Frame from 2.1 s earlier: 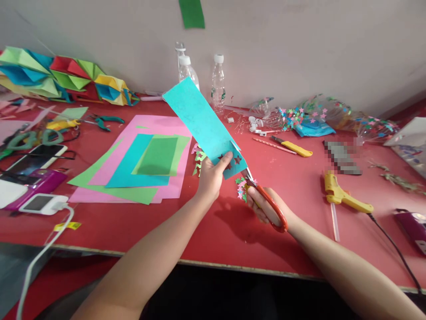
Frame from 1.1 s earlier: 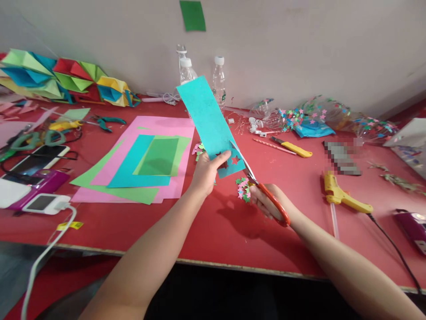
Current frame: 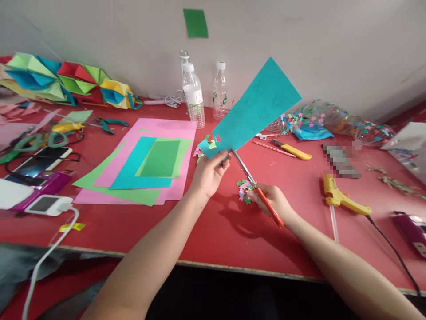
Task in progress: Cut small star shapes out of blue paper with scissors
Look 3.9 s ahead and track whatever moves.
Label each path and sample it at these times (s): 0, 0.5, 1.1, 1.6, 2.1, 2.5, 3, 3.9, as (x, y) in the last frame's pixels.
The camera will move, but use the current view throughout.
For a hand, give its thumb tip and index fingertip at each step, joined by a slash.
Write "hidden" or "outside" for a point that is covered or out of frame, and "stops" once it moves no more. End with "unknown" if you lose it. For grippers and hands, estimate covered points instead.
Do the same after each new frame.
blue paper strip with star cutouts: (254, 109) (252, 132) (253, 138) (255, 138) (256, 139) (255, 142) (255, 142) (245, 130)
left hand: (228, 151)/(222, 150) (225, 152)/(223, 157) (225, 153)/(223, 159) (226, 153)/(223, 159) (225, 153)/(222, 159) (225, 154)/(221, 160) (225, 154)/(222, 159) (229, 152)/(226, 156)

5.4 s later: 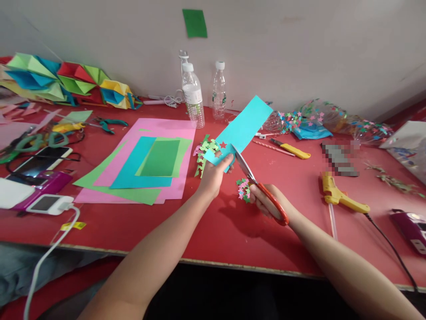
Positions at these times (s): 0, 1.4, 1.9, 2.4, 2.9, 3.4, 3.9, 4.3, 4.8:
blue paper strip with star cutouts: (242, 129) (256, 156) (251, 156) (244, 154) (244, 155) (245, 158) (247, 160) (245, 159) (243, 158)
left hand: (234, 154)/(231, 157) (226, 150)/(225, 157) (222, 149)/(222, 153) (220, 148)/(220, 157) (222, 149)/(220, 160) (224, 153)/(222, 163) stops
right hand: (246, 184)/(254, 202) (247, 186)/(254, 203) (253, 186)/(254, 209) (249, 190)/(257, 204) (251, 192)/(256, 204) (254, 190)/(254, 205) (257, 189)/(256, 207) (254, 189)/(257, 205) (253, 188)/(259, 204)

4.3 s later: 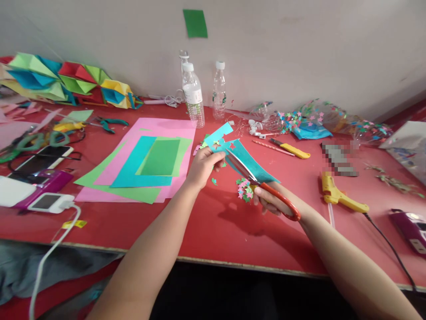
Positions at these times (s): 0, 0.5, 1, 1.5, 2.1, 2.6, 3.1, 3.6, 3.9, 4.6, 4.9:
blue paper strip with star cutouts: (245, 158) (243, 157) (241, 155) (242, 155) (252, 156) (254, 149) (254, 149) (254, 151) (246, 148) (232, 160) (233, 158)
left hand: (225, 153)/(221, 162) (225, 152)/(222, 159) (224, 150)/(222, 158) (224, 150)/(223, 157) (228, 150)/(227, 158) (231, 152)/(231, 163) (231, 153)/(231, 162) (229, 151)/(229, 159) (227, 148)/(223, 155) (222, 150)/(218, 158) (221, 150)/(220, 159)
right hand: (254, 188)/(256, 205) (253, 187)/(259, 203) (247, 189)/(260, 203) (247, 188)/(259, 203) (250, 186)/(254, 203) (248, 186)/(252, 205) (247, 185)/(254, 204) (245, 187)/(258, 202) (244, 193)/(258, 201) (250, 195)/(254, 209) (249, 194)/(256, 207)

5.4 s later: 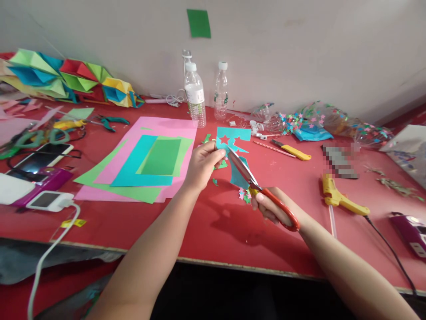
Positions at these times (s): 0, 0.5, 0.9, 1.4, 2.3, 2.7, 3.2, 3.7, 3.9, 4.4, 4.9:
blue paper strip with star cutouts: (236, 159) (236, 158) (238, 146) (235, 148) (237, 148) (236, 148) (236, 143) (236, 144) stops
left hand: (224, 151)/(221, 160) (224, 150)/(223, 159) (226, 147)/(226, 153) (222, 148)/(222, 157) (225, 150)/(223, 159) (225, 151)/(224, 159) (228, 154)/(225, 165) (229, 154)/(227, 167) (229, 154)/(226, 167) (228, 154)/(225, 164) (227, 152)/(227, 160)

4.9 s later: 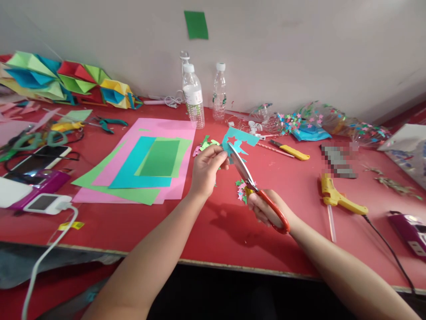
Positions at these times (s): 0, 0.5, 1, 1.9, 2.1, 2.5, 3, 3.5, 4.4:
blue paper strip with star cutouts: (237, 143) (235, 148) (239, 147) (227, 148) (231, 150) (229, 147) stops

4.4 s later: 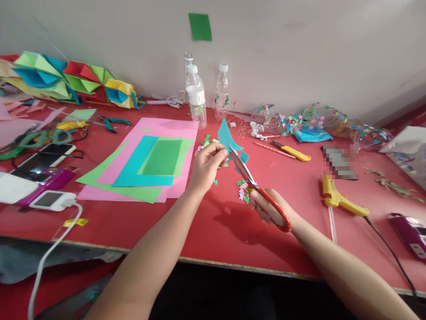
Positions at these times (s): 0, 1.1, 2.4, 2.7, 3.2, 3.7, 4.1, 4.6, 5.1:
red and yellow handled scissors: (256, 188) (256, 187) (254, 188) (259, 187) (278, 166) (274, 165) (292, 167) stops
blue paper strip with star cutouts: (232, 146) (230, 146) (236, 156) (234, 154) (225, 172) (226, 179) (243, 171) (255, 161) (256, 161)
left hand: (227, 150)/(226, 157) (224, 150)/(223, 157) (227, 152)/(225, 158) (229, 152)/(227, 156) (251, 180)/(252, 185) (254, 185)/(254, 190) (255, 186)/(259, 188) (254, 194)/(254, 194) (257, 195)/(250, 197)
right hand: (246, 192)/(255, 208) (247, 192)/(257, 208) (245, 191)/(255, 208) (245, 191)/(255, 203) (262, 177)/(263, 179) (264, 177)/(264, 179) (273, 170)/(273, 180) (273, 169)/(273, 177) (271, 168)/(273, 174)

